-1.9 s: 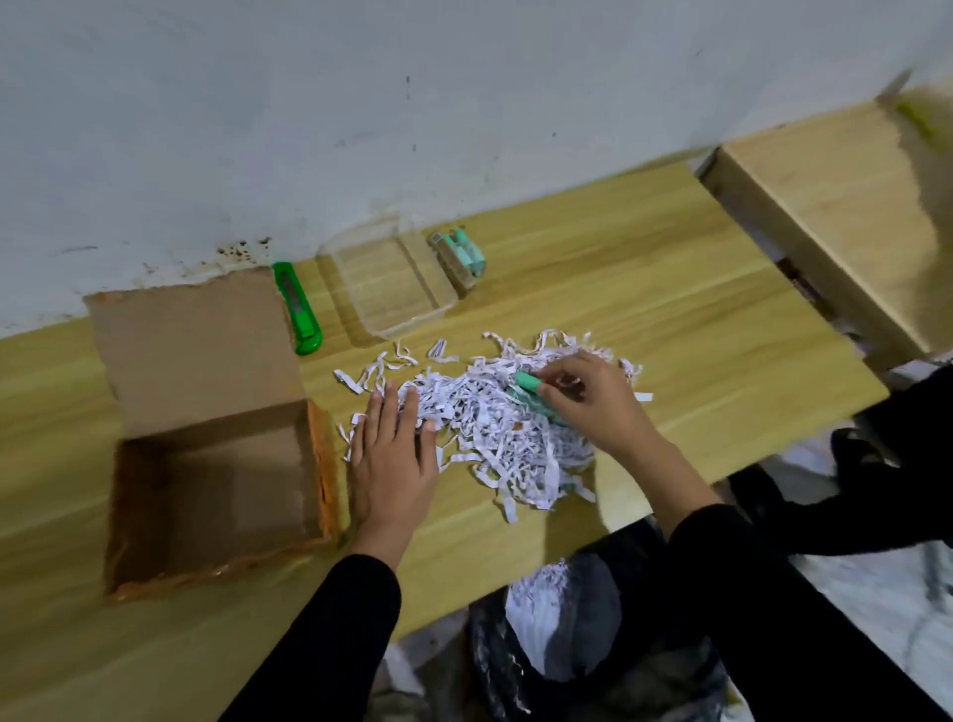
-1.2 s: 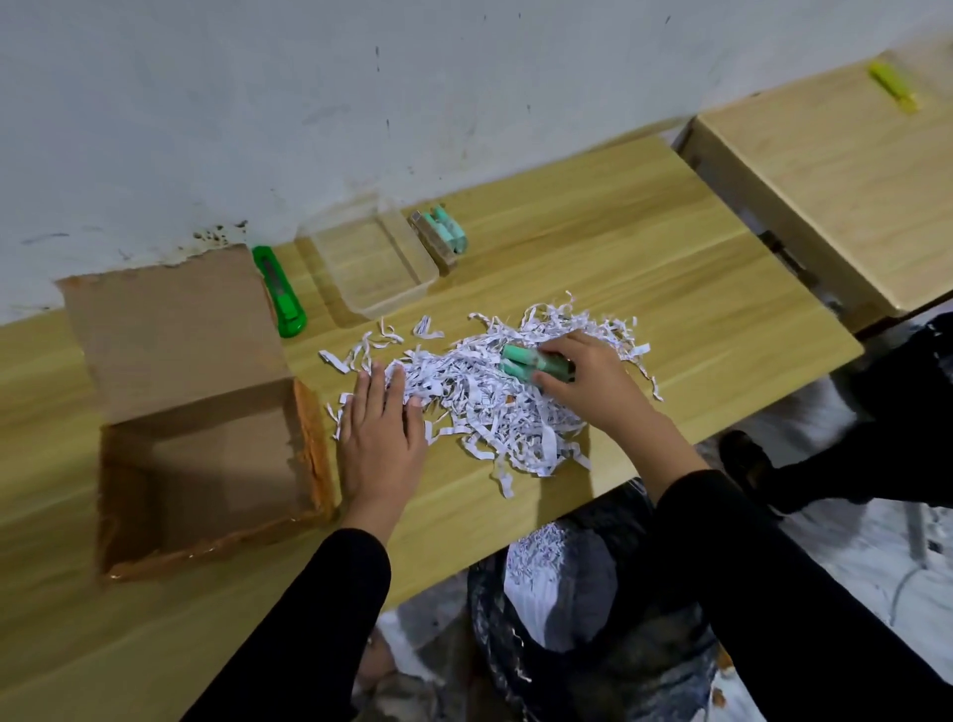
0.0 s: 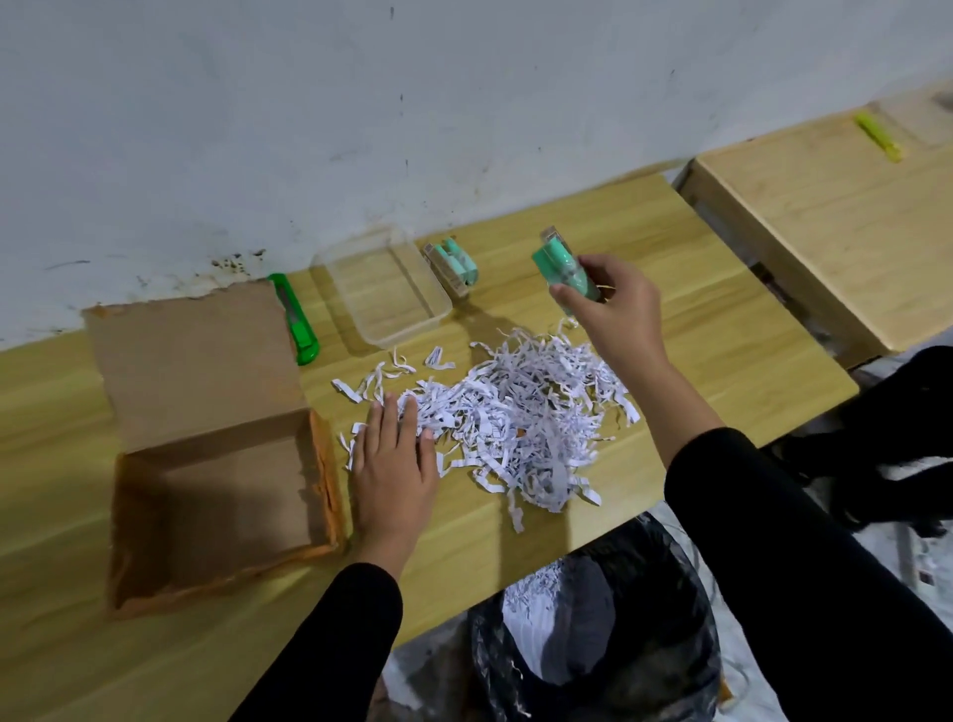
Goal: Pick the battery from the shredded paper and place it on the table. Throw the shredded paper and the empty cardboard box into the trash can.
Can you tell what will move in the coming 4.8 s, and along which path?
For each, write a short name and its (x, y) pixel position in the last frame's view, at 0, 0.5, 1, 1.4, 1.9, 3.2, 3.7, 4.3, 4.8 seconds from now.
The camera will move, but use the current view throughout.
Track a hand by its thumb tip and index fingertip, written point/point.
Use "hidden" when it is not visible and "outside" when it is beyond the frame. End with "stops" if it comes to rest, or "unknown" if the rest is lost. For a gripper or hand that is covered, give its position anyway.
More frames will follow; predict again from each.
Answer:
mint green battery pack: (566, 268) (505, 254) (493, 266) stops
pile of white shredded paper: (521, 414) (521, 414) (521, 414) (511, 415) (512, 417) (671, 623) (621, 625) (542, 603) (542, 603)
left hand: (425, 431)/(409, 400) (424, 430)/(410, 401) (422, 428)/(412, 404) (425, 399)/(381, 373) (521, 480)/(487, 368) (687, 659)/(702, 624) (654, 678)/(669, 621) (630, 485)/(625, 449) (510, 385)/(493, 348)
right hand: (554, 284)/(569, 260) (494, 259)/(508, 259) (528, 287)/(532, 267) (569, 397)/(591, 333) (551, 471)/(532, 348) (736, 707)/(743, 643) outside/(709, 643) (693, 512)/(703, 468) (600, 406)/(639, 368)

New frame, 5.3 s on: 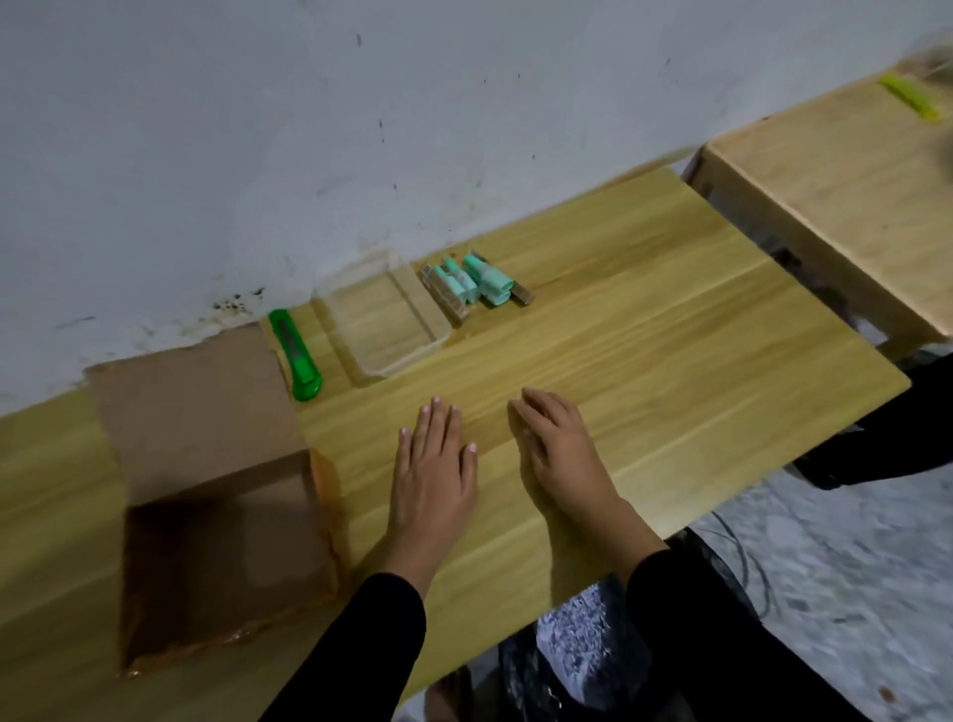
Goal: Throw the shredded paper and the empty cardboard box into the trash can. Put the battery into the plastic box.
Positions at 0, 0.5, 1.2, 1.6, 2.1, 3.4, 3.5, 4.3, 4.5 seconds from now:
open brown cardboard box: (217, 496) (217, 496) (217, 496) (217, 496) (265, 487) outside outside hidden hidden
left hand: (469, 440)/(451, 397) (516, 477)/(498, 433) (526, 525)/(517, 475) (267, 482)/(251, 430) (172, 581)/(131, 526) (687, 662)/(659, 615) (718, 644)/(688, 598) (370, 306)/(338, 291) (358, 312)/(330, 298)
right hand: (528, 427)/(517, 397) (638, 522)/(621, 506) (687, 598)/(705, 560) (389, 487)/(403, 439) (351, 522)/(353, 449) outside/(794, 696) (809, 707)/(810, 664) (520, 299)/(545, 267) (461, 284)/(495, 242)

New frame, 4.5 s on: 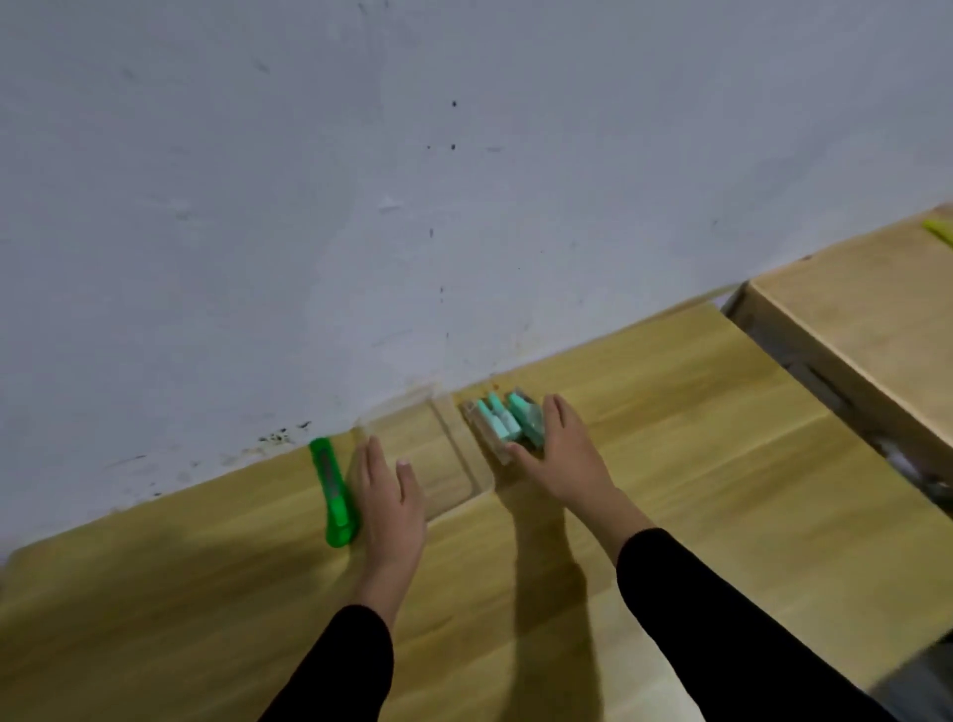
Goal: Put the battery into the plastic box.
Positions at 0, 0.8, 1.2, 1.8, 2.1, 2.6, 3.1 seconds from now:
mint green battery pack: (529, 417) (525, 400) (510, 389) (437, 437) (438, 437) (427, 427) (430, 423)
mint green battery pack: (496, 423) (492, 411) (472, 402) (406, 450) (411, 455) (403, 459) (403, 459)
right hand: (507, 439)/(542, 393) (480, 437)/(527, 386) (463, 433)/(508, 372) (407, 469)/(416, 414) (411, 463)/(431, 408) (402, 478)/(432, 417) (402, 482)/(427, 420)

